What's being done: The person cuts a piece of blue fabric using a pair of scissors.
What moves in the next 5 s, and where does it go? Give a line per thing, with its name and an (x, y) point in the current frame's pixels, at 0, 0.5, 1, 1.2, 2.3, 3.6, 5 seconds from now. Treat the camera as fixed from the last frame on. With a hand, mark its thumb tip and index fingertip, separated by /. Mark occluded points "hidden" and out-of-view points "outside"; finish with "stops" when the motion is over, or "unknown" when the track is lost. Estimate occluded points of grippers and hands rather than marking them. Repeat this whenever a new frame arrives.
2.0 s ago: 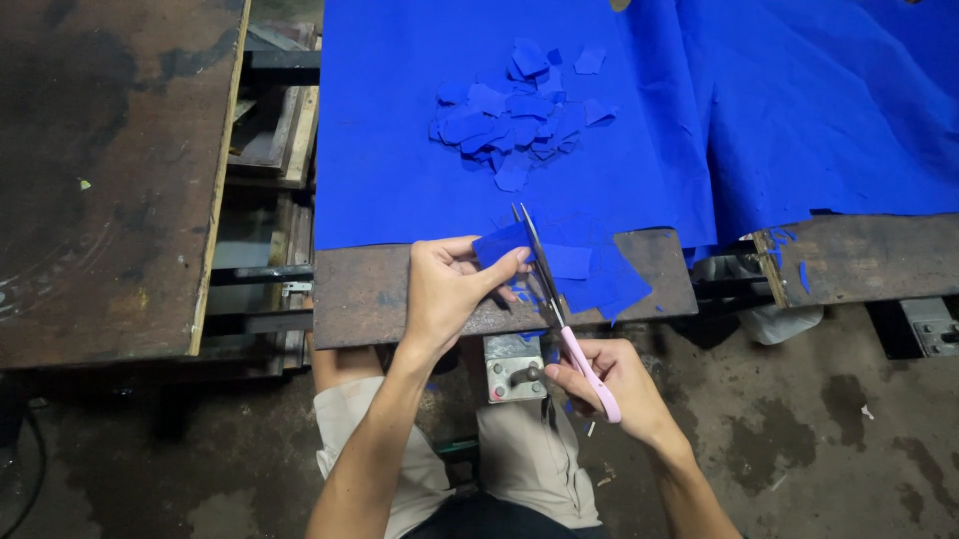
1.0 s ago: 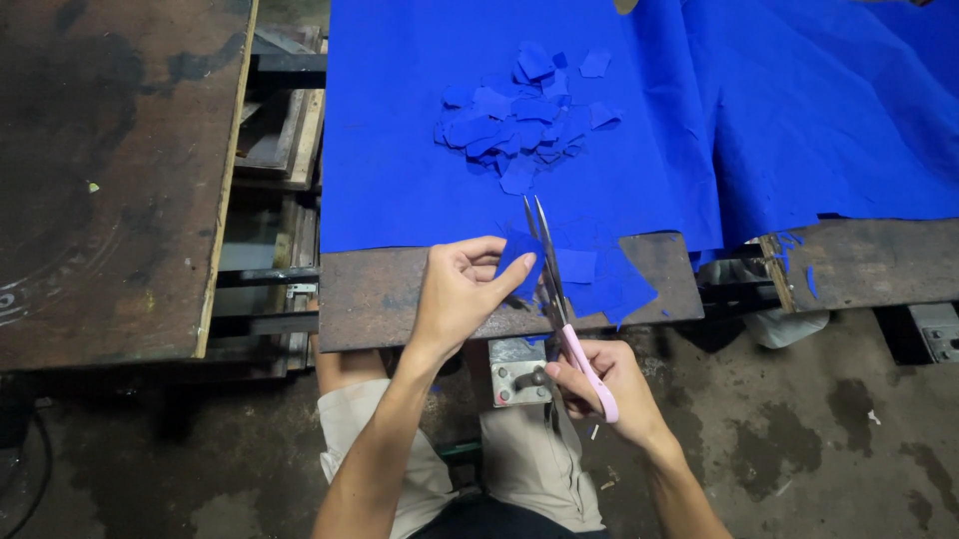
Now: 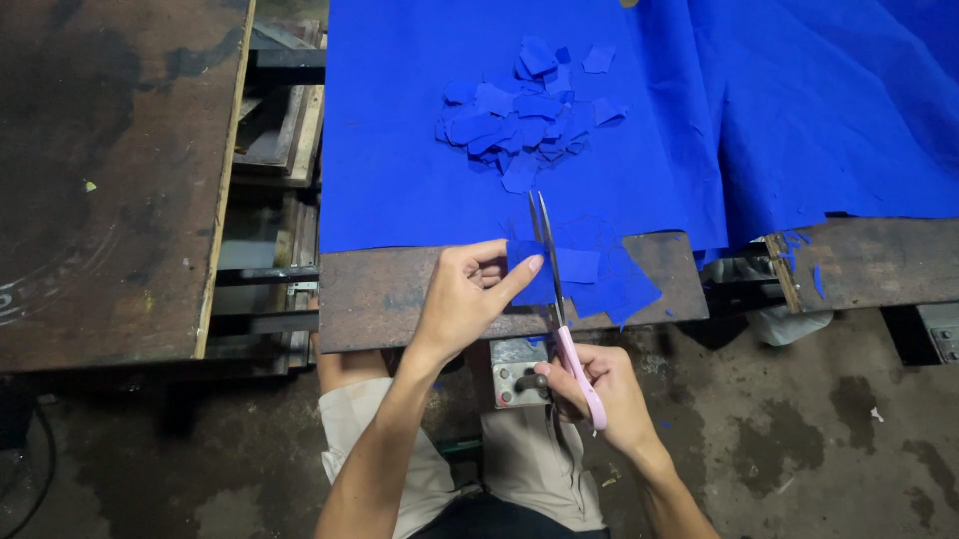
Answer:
pink-handled scissors: (560, 313) (563, 309) (616, 282) (596, 285) (584, 275) (565, 294) (565, 291)
small blue fabric piece: (530, 271) (533, 270) (528, 263) (524, 263) (509, 230) (506, 219) (508, 216)
left hand: (540, 261)/(545, 259) (541, 258)/(485, 290) (533, 259)/(504, 277) (527, 259)/(518, 258) (530, 235)/(513, 211) (525, 238)/(518, 229) (523, 234)/(518, 244)
right hand: (536, 366)/(576, 395) (536, 361)/(575, 397) (585, 334)/(596, 366) (575, 343)/(590, 370) (574, 348)/(594, 339) (561, 356)/(576, 363) (551, 348)/(580, 361)

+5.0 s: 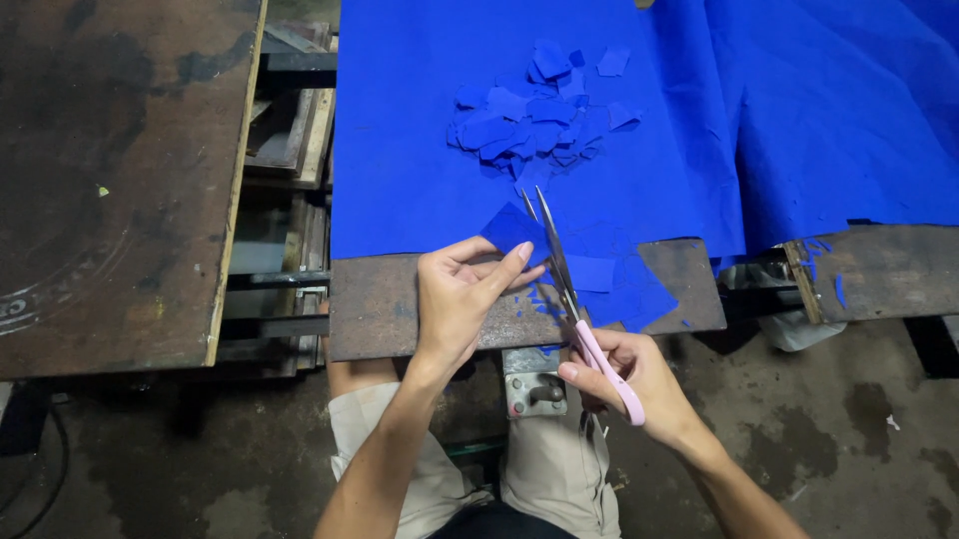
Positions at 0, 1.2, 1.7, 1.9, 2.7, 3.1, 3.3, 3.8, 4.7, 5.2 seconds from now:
small blue fabric piece: (515, 234) (515, 234) (515, 234) (514, 234) (505, 224) (516, 218) (535, 228) (531, 225) (537, 229) (538, 231)
left hand: (531, 252)/(526, 262) (532, 253)/(528, 261) (531, 254)/(525, 265) (531, 253)/(527, 265) (520, 243)/(513, 253) (524, 245)/(507, 226) (525, 245)/(518, 231) (522, 244)/(515, 231) (528, 250)/(518, 236) (528, 252)/(520, 239)
right hand: (558, 368)/(589, 381) (558, 366)/(590, 385) (555, 366)/(576, 386) (553, 366)/(572, 387) (578, 374)/(602, 380) (589, 385)/(619, 383) stops

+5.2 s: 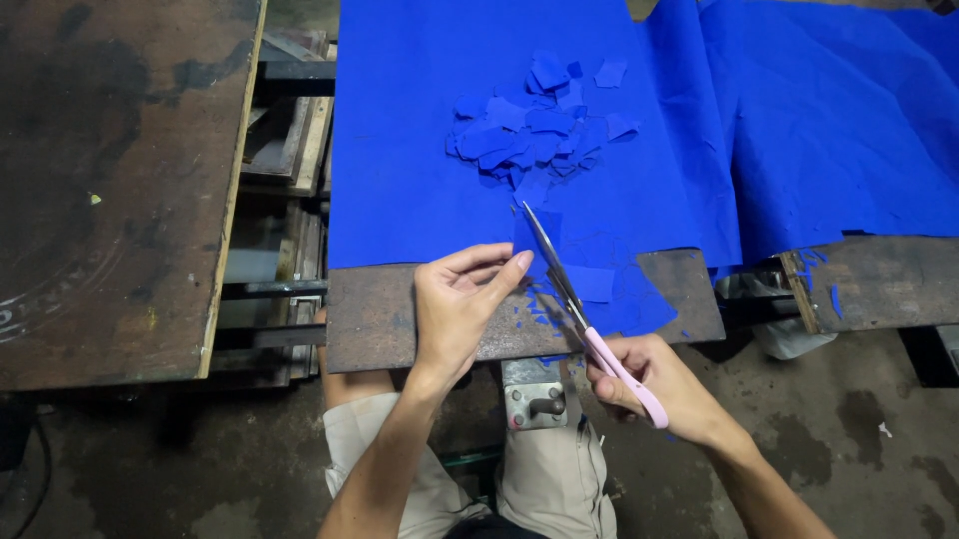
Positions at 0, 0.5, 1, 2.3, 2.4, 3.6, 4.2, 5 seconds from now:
small blue fabric piece: (536, 241) (535, 241) (530, 246) (525, 258) (526, 258) (531, 269) (530, 270) (541, 279)
left hand: (527, 262)/(519, 249) (528, 261)/(522, 250) (530, 263)/(521, 256) (533, 263)/(512, 286) (533, 263)/(507, 291) (537, 264)/(517, 290) (535, 263)/(512, 292) (530, 261)/(537, 277)
right hand: (591, 389)/(617, 389) (587, 391)/(601, 392) (575, 388)/(587, 397) (570, 400)/(592, 405) (568, 395)/(595, 406) (567, 402)/(590, 410) (564, 397)/(581, 413) (573, 396)/(588, 410)

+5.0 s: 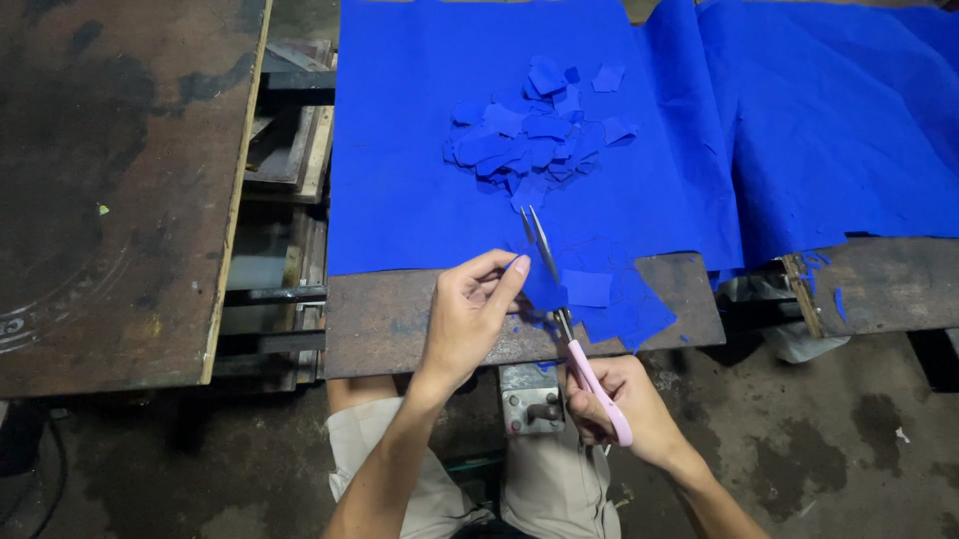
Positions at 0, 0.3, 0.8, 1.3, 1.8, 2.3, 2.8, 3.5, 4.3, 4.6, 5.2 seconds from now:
pink-handled scissors: (566, 328) (569, 327) (567, 325) (569, 326) (568, 323) (570, 323) (585, 315) (617, 294) (581, 325) (576, 327) (573, 328)
small blue fabric piece: (539, 281) (546, 282) (548, 282) (551, 285) (552, 283) (555, 287) (556, 297) (530, 278) (522, 286) (520, 292) (521, 294)
left hand: (528, 264)/(535, 280) (534, 268)/(541, 285) (537, 270)/(542, 284) (540, 274)/(548, 282) (541, 273)/(549, 281) (544, 277)/(552, 279) (548, 282)/(554, 293) (529, 269)/(524, 251) (532, 273)/(524, 273) (533, 274)/(526, 283) (536, 280)/(532, 282)
right hand: (572, 398)/(589, 412) (576, 398)/(590, 412) (567, 394)/(585, 412) (573, 397)/(588, 412) (566, 391)/(583, 410) (567, 390)/(585, 413) (581, 383)/(587, 402) (591, 376)/(624, 353) (576, 401)/(611, 397) (571, 403)/(608, 398) (571, 402)/(600, 401)

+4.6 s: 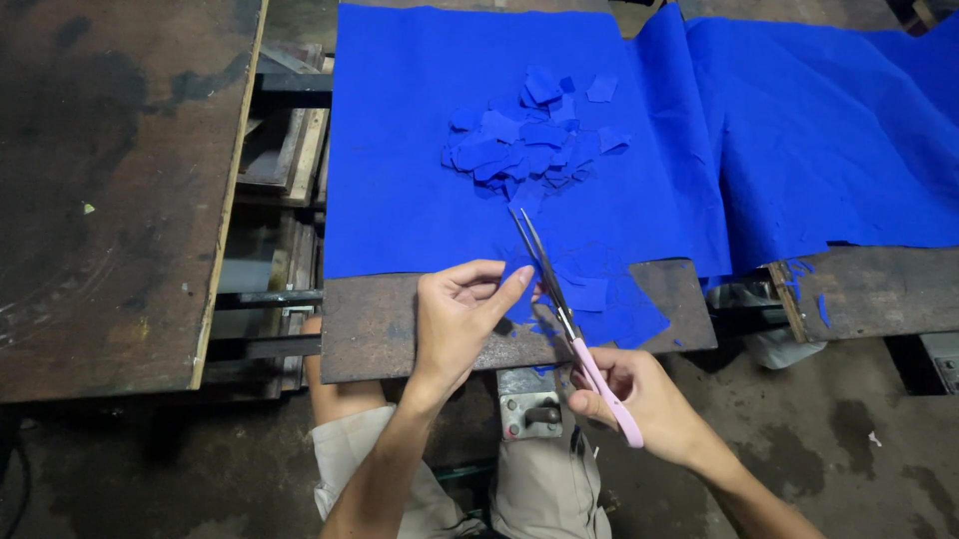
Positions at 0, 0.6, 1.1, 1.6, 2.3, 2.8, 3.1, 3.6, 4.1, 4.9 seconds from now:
small blue fabric piece: (517, 290) (518, 293) (519, 294) (519, 292) (508, 273) (502, 268) (501, 257) (503, 267) stops
left hand: (530, 273)/(522, 282) (532, 279)/(528, 281) (533, 278)/(528, 281) (531, 274)/(533, 279) (522, 268)/(518, 256) (522, 266)/(510, 250) (521, 266)/(522, 258) (525, 271)/(522, 271) (522, 266)/(523, 259) (524, 270)/(522, 263)
right hand: (565, 401)/(601, 397) (566, 399)/(593, 399) (567, 399)/(591, 400) (567, 397)/(596, 402) (577, 380)/(600, 399) (574, 401)/(599, 408) (567, 407)/(592, 412) (561, 408)/(575, 411) stops

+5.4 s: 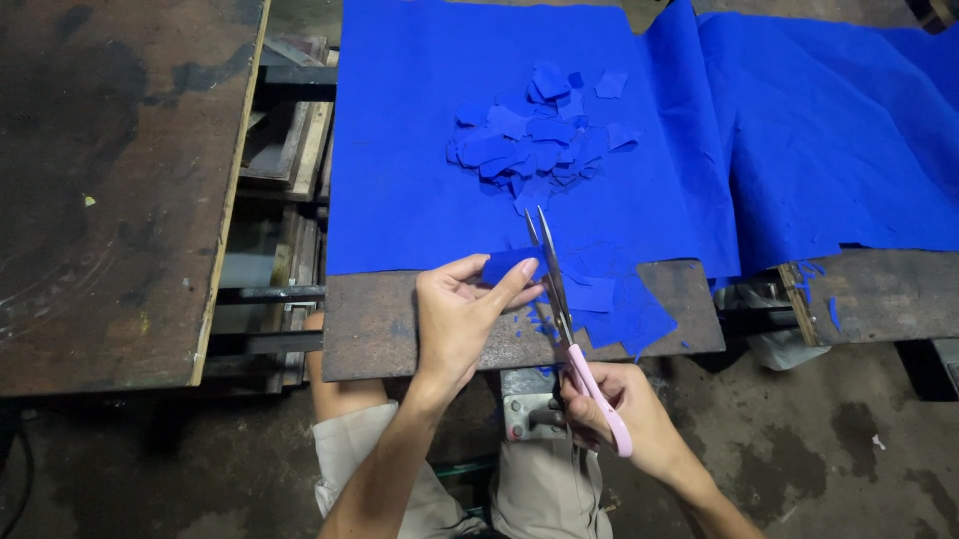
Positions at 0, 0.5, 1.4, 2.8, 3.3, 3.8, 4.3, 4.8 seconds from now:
small blue fabric piece: (512, 265) (513, 266) (511, 266) (504, 253) (520, 241) (527, 250) stops
left hand: (536, 267)/(532, 267) (535, 267)/(526, 279) (534, 266)/(529, 275) (530, 266)/(504, 238) (536, 268)/(522, 259) (538, 272)/(527, 267) stops
right hand: (566, 403)/(574, 410) (564, 402)/(574, 410) (560, 397)/(582, 414) (578, 415)/(607, 422) (578, 418)/(601, 424) (578, 416)/(598, 421) (567, 408)/(585, 419) (565, 398)/(582, 423)

